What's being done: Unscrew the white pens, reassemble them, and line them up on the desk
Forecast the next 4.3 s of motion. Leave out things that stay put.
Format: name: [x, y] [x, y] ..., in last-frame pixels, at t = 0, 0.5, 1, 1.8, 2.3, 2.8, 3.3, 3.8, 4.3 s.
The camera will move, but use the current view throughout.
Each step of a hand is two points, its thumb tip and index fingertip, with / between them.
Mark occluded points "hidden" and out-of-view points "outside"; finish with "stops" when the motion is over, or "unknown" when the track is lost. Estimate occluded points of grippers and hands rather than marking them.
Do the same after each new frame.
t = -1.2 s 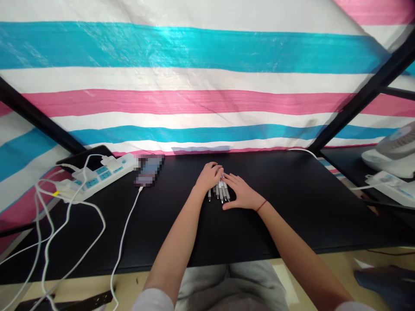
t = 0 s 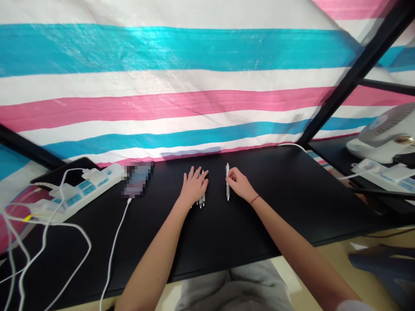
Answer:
white pen with grey grip: [228, 182] [224, 170] [221, 175] [221, 168] [223, 170] [221, 169] [221, 168] [224, 163] [230, 159]
bunch of white pens: [200, 193] [191, 194] stops
left hand: [207, 180]/[208, 171] [216, 181]/[215, 175] [211, 177]/[211, 178] [205, 174]/[207, 169] [208, 175]/[210, 170] [207, 174]/[208, 169] [206, 173]/[207, 169] [200, 170]/[203, 168] [194, 168]/[197, 165]
right hand: [227, 178]/[229, 177] [222, 171]/[225, 170] [230, 169]/[231, 178] [235, 166]/[235, 166] [238, 162]/[237, 168] [238, 163]/[238, 171] [235, 167]/[235, 163] [241, 163]/[242, 160] [249, 157]/[250, 156]

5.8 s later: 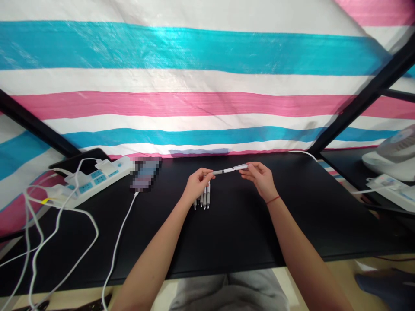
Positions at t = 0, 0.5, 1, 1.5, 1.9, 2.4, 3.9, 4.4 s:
white pen with grey grip: [229, 170] [228, 170] [228, 170] [227, 168] [228, 169] [229, 170] [237, 184] [237, 185]
left hand: [213, 175]/[213, 173] [212, 173]/[212, 172] [211, 173]/[211, 171] [210, 172]/[210, 169] [211, 173]/[211, 170] [211, 174]/[212, 171] [239, 193]/[238, 190] [239, 194]/[240, 189]
right hand: [249, 165]/[247, 167] [248, 166]/[247, 170] [248, 165]/[246, 172] [246, 167]/[245, 165] [247, 166]/[246, 167] [247, 167]/[247, 170] [236, 177]/[237, 163] [236, 176]/[236, 164]

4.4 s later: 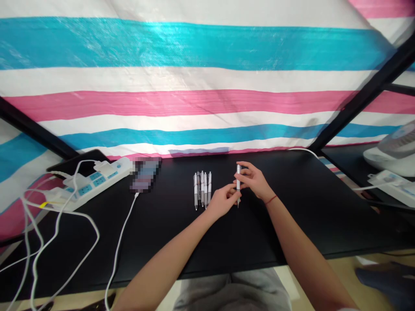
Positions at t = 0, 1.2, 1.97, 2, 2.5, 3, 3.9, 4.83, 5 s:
white pen with grey grip: [238, 184] [238, 183] [238, 182] [238, 182] [236, 177] [220, 168] [231, 167] stops
left hand: [241, 194]/[242, 188] [240, 192]/[240, 184] [240, 192]/[241, 184] [240, 192]/[241, 184] [238, 189]/[237, 180] [224, 177]/[219, 171] [218, 175]/[220, 172] [211, 181]/[207, 183] [215, 186]/[208, 185]
right hand: [237, 175]/[237, 163] [238, 174]/[238, 163] [238, 174]/[238, 163] [238, 174]/[238, 163] [238, 170]/[239, 160] [226, 183]/[229, 190] [234, 176]/[236, 180] stops

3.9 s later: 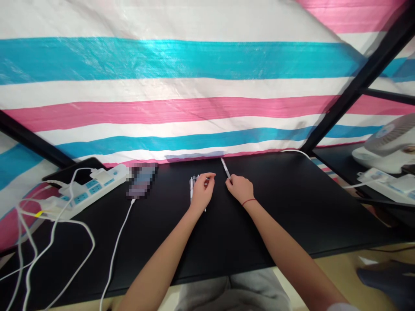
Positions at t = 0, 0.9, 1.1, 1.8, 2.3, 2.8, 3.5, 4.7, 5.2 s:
white pen with grey grip: [206, 192] [206, 192] [206, 193] [223, 179] [225, 177] [223, 172] stops
left hand: [213, 179]/[215, 175] [207, 185]/[203, 187] [211, 190]/[204, 189] [217, 184]/[219, 184] [216, 182]/[218, 184] [208, 177]/[209, 173] stops
right hand: [229, 179]/[232, 183] [228, 180]/[232, 185] [228, 180]/[233, 186] [236, 171]/[235, 173] [238, 171]/[235, 173] [240, 168]/[238, 173] [243, 166]/[242, 174] [241, 169]/[241, 169] [240, 169]/[241, 175]

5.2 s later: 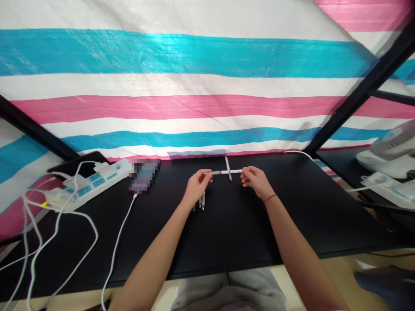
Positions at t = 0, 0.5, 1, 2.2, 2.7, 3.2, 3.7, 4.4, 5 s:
white pen with grey grip: [227, 172] [232, 166] [235, 164] [229, 170] stops
left hand: [212, 175]/[212, 172] [208, 172]/[208, 170] [204, 170]/[204, 168] [211, 174]/[214, 172] stops
right hand: [243, 168]/[244, 174] [252, 164]/[252, 164] [255, 163]/[256, 163] [248, 165]/[247, 164] [246, 166]/[245, 166] [244, 167]/[243, 167] [246, 165]/[244, 171] [245, 168]/[243, 166] [246, 166]/[244, 174]

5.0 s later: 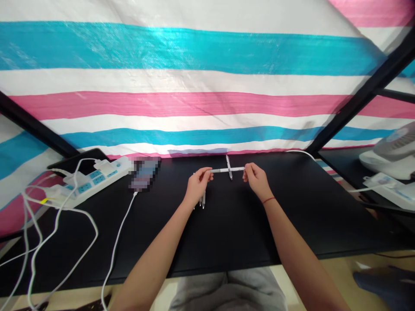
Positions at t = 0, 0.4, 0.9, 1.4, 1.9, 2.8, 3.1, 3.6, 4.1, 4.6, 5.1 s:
white pen with grey grip: [228, 169] [229, 171] [235, 173] [234, 185] stops
left hand: [210, 172]/[212, 169] [210, 172]/[212, 170] [227, 184]/[227, 181] [236, 191]/[234, 187] stops
right hand: [247, 165]/[245, 173] [237, 173]/[237, 170] [245, 166]/[249, 158] [236, 175]/[237, 164] stops

